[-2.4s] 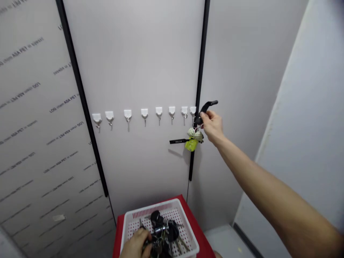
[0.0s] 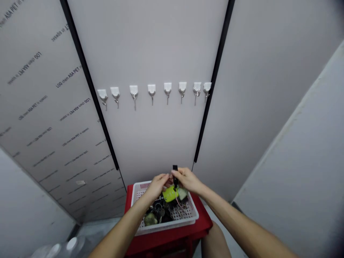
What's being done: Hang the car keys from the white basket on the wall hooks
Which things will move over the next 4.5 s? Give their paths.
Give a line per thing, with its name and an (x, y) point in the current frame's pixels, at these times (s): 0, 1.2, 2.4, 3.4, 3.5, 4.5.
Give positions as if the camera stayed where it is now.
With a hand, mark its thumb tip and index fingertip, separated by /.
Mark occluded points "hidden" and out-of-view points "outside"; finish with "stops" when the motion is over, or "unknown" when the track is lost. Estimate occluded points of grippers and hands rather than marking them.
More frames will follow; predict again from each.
black strap keychain with bow and neon yellow tag: (175, 191) (157, 159) (203, 132) (200, 134) (198, 135) (196, 135)
left hand: (169, 176)/(173, 181) (153, 149)/(151, 148) (200, 152)/(203, 147) (180, 161)/(184, 158) (173, 170)/(176, 167) (168, 188)/(169, 179)
right hand: (171, 172)/(172, 181) (185, 160)/(186, 165) (211, 99)/(212, 104) (205, 105)/(206, 107) (201, 118)/(203, 114) (174, 176)/(174, 175)

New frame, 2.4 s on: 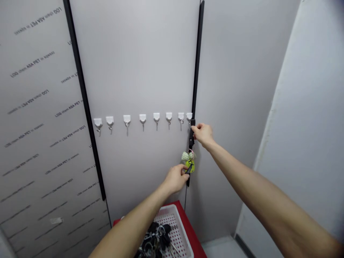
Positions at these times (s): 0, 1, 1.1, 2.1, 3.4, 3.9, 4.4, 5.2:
black keys with long silver clip: hidden hidden hidden (164, 221) (179, 140) stops
bunch of black-headed keys: hidden hidden hidden hidden hidden (149, 228) (152, 217) (157, 189)
left hand: (187, 177)/(190, 171) (170, 187)/(173, 183) (163, 197)/(166, 193) (157, 220)/(159, 209) (157, 192)/(160, 189) (142, 237)/(146, 220) (147, 221)/(152, 218) (152, 189)/(156, 188)
right hand: (192, 127)/(194, 131) (188, 132)/(190, 133) (186, 144)/(187, 139) (163, 205)/(163, 203) (183, 134)/(180, 133) (156, 235)/(151, 224) (155, 214)/(154, 222) (160, 186)/(159, 186)

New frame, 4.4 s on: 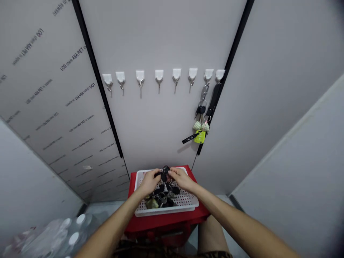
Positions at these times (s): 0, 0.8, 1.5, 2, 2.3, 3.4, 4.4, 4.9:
bunch of black-headed keys: (164, 173) (172, 153) (190, 93) (190, 97) stops
slim black keys on linked silver rings: hidden hidden hidden (171, 185) (170, 185) (172, 99) (174, 101) (174, 101)
key bunch with olive-gold charm: (153, 204) (153, 204) (153, 204) (153, 204) (153, 204) (153, 204) (157, 199) (158, 198)
left hand: (161, 175)/(165, 174) (168, 151)/(172, 151) (189, 102)/(192, 91) (168, 188)/(170, 181) (169, 191)/(170, 185) (174, 101)/(173, 96) (157, 201)/(161, 191) (157, 193)/(158, 193)
right hand: (168, 172)/(167, 177) (176, 149)/(175, 150) (196, 82)/(196, 84) (178, 181)/(173, 178) (175, 180)/(172, 175) (179, 87)/(179, 89) (163, 201)/(161, 193) (165, 182)/(165, 185)

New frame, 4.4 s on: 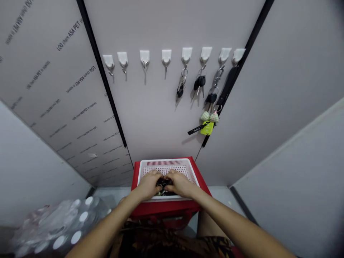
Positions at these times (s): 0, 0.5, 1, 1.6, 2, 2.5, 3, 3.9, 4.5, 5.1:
key bunch with olive-gold charm: (160, 188) (161, 187) (165, 161) (167, 91) (165, 94) stops
small bunch of black-headed keys: hidden hidden (164, 179) (164, 179) (164, 179) (164, 176) (162, 176) (163, 172) (159, 172) (152, 108)
left hand: (161, 189)/(164, 181) (161, 182)/(162, 182) (160, 154)/(161, 155) (166, 89)/(166, 87) (158, 100)/(158, 92) (162, 181)/(166, 175) (159, 182)/(163, 176) (164, 177)/(166, 169) (162, 169)/(162, 168) (149, 107)/(146, 98)
right hand: (166, 190)/(164, 182) (169, 172)/(168, 175) (170, 147)/(170, 148) (170, 66)/(169, 66) (173, 75)/(170, 69) (168, 180)/(163, 175) (166, 181)/(163, 180) (167, 171)/(169, 170) (164, 175)/(162, 174) (149, 98)/(151, 101)

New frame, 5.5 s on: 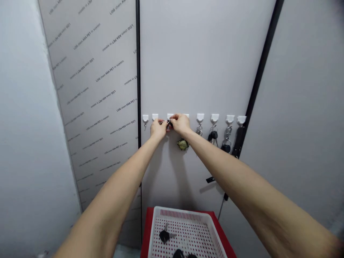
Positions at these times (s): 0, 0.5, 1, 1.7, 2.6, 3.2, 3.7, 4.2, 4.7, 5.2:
small bunch of black-headed keys: (169, 125) (170, 134) stops
black car keys with oval fob: (183, 254) (183, 254) outside (180, 217) (160, 148) (152, 134) stops
small black keys on a ring: (164, 235) (164, 235) (164, 235) (164, 235) (164, 235) (164, 235) (160, 231) (161, 218) (159, 190) (147, 169)
left hand: (167, 122)/(165, 122) (167, 143)/(163, 138) outside/(185, 254) (177, 221)/(180, 217) (159, 149)/(160, 148) (150, 141)/(150, 137) (158, 211)/(161, 206) (160, 209)/(162, 207) (158, 196)/(158, 188) (145, 172)/(148, 177)
right hand: (171, 120)/(168, 119) (176, 138)/(173, 134) outside (177, 216)/(177, 214) (159, 139)/(159, 141) (158, 129)/(155, 129) (164, 231)/(160, 223) (162, 218)/(162, 219) (158, 184)/(159, 186) (148, 170)/(147, 166)

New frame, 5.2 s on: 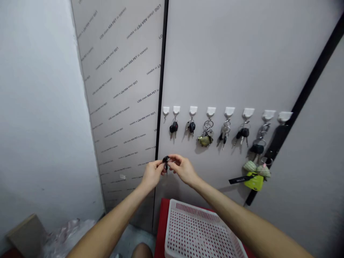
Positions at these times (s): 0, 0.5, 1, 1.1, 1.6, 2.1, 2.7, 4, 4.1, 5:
bunch of black-headed keys: (242, 134) (242, 134) (242, 134) (242, 134) (242, 134) (242, 134) (242, 134) (242, 134) (242, 134) (230, 132)
slim black keys on linked silver rings: (224, 135) (224, 135) (224, 135) (224, 135) (224, 135) (224, 135) (224, 135) (224, 135) (224, 135) (213, 133)
small bunch of black-headed keys: (191, 127) (191, 127) (191, 127) (191, 127) (191, 127) (191, 127) (191, 127) (190, 157) (194, 193) hidden
black car keys with oval fob: (174, 128) (174, 128) (174, 128) (174, 128) (174, 128) (174, 128) (174, 128) (184, 143) (186, 177) hidden
small black keys on a ring: (167, 162) (164, 116) (165, 120) (164, 122) (166, 125) (166, 125) (166, 125) (183, 158) (187, 186) hidden
left hand: (166, 164)/(168, 169) (161, 119)/(164, 122) (159, 126)/(160, 131) (159, 129)/(161, 133) (178, 162)/(175, 153) (230, 158)/(204, 126) (208, 157)/(196, 133) (188, 145)/(185, 146) (189, 181)/(188, 182) (213, 128)/(212, 129)
right hand: (169, 163)/(167, 158) (166, 120)/(166, 116) (169, 124)/(165, 119) (169, 124)/(165, 120) (181, 166)/(179, 161) (230, 158)/(246, 128) (218, 157)/(220, 134) (193, 159)/(189, 158) (202, 192)/(196, 192) (242, 122)/(234, 126)

